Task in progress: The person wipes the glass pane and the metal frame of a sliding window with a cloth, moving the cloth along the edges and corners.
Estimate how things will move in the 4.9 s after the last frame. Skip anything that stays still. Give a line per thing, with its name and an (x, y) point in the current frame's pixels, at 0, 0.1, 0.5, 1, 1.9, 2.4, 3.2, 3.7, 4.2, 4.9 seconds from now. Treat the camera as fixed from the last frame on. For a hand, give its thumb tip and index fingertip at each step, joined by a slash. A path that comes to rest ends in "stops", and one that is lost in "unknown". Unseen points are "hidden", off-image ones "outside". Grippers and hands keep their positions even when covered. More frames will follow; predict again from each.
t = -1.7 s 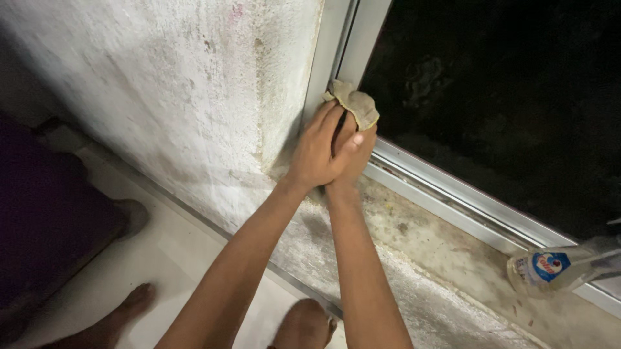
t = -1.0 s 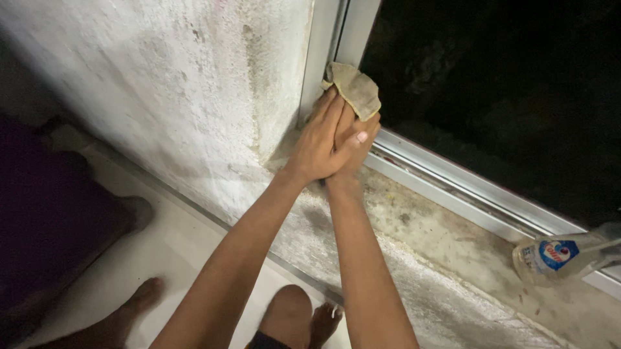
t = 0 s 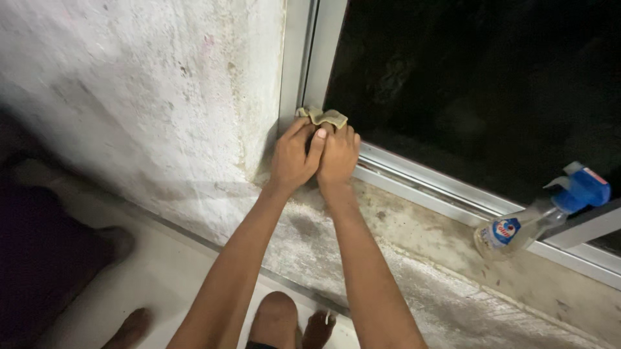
beige cloth with yellow edging: (323, 118) (327, 120) (353, 137) (401, 156) (405, 163) (386, 159) (403, 155) (394, 159) (386, 160) (370, 153)
left hand: (321, 129)/(320, 123) (326, 133)/(326, 128) (358, 159)/(355, 143) (401, 183)/(401, 161) (394, 186)/(399, 165) (383, 170)/(372, 154) (397, 182)/(394, 152) (388, 181)/(381, 158) (375, 172)/(367, 156) (367, 167)/(347, 142)
right hand: (321, 132)/(324, 124) (326, 135)/(328, 124) (369, 155)/(372, 147) (413, 172)/(420, 164) (423, 163)/(429, 177) (399, 175)/(402, 166) (423, 169)/(436, 166) (416, 176)/(422, 172) (408, 178)/(413, 166) (391, 175)/(394, 165)

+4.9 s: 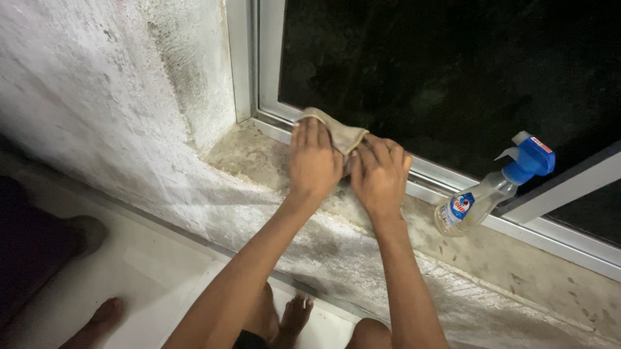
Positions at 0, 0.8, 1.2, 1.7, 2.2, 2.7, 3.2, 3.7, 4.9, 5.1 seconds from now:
beige cloth with yellow edging: (338, 134) (387, 127) (379, 111) (381, 114) (381, 160) (434, 218) (410, 232) (392, 217) (460, 252) (423, 233)
clear spray bottle with blue trigger: (485, 194) (485, 194) (485, 194) (485, 194) (485, 194) (477, 195) (386, 154) (391, 150) (457, 180) (603, 252)
left hand: (337, 149)/(316, 123) (360, 164)/(360, 122) (359, 150)/(355, 107) (361, 154)/(355, 113) (395, 189)/(384, 145) (454, 250)/(462, 196) (437, 263)/(421, 190) (455, 258)/(413, 163) (474, 230)/(448, 178) (586, 303)/(577, 234)
right hand: (358, 155)/(361, 145) (384, 148)/(429, 128) (373, 140)/(411, 112) (373, 143)/(412, 120) (467, 230)/(530, 228) (441, 224)/(467, 208) (351, 212)/(367, 191) (378, 261)/(370, 247) (459, 252)/(488, 225) (430, 235)/(448, 212)

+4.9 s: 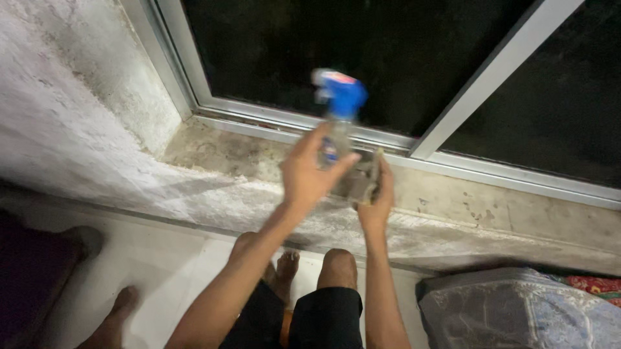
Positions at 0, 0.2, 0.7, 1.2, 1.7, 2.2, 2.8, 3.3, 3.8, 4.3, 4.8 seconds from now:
beige cloth with yellow edging: (362, 180) (338, 172) (344, 171) (353, 158) (274, 145) (183, 111) (187, 117) (221, 125) (281, 134) (315, 139) (326, 137)
clear spray bottle with blue trigger: (338, 128) (426, 157) (436, 170) (423, 170) stops
left hand: (355, 161)/(332, 127) (425, 193)/(412, 149) (435, 196)/(421, 165) (348, 166)/(341, 150) (260, 158)/(253, 142) (187, 127)/(179, 105) (186, 128)/(185, 116) (220, 132)/(220, 121) (281, 138)/(284, 130) (319, 148)/(319, 140) (329, 151)/(330, 137)
right hand: (360, 180)/(380, 157) (342, 173)/(354, 153) (341, 172)/(353, 151) (346, 168)/(355, 158) (277, 154)/(290, 136) (201, 134)/(197, 115) (206, 131)/(200, 126) (241, 131)/(239, 123) (298, 143)/(296, 136) (335, 153)/(335, 146) (343, 151)/(346, 139)

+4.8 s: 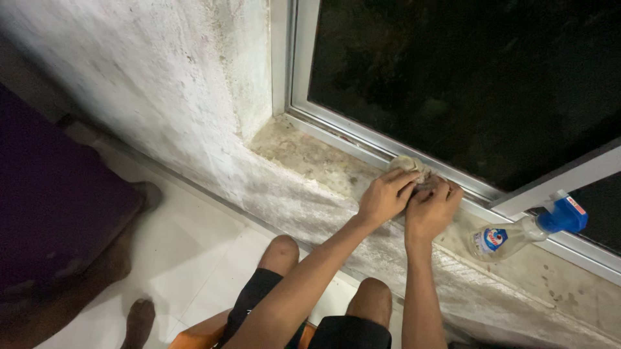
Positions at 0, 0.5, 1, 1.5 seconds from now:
beige cloth with yellow edging: (412, 171) (408, 161) (398, 159) (399, 161)
left hand: (412, 185)/(418, 171) (407, 184)/(421, 165) (403, 176)/(405, 159) (401, 181)/(406, 167)
right hand: (428, 190)/(435, 178) (423, 180)/(429, 172) (413, 174)/(420, 167) (409, 179)/(415, 169)

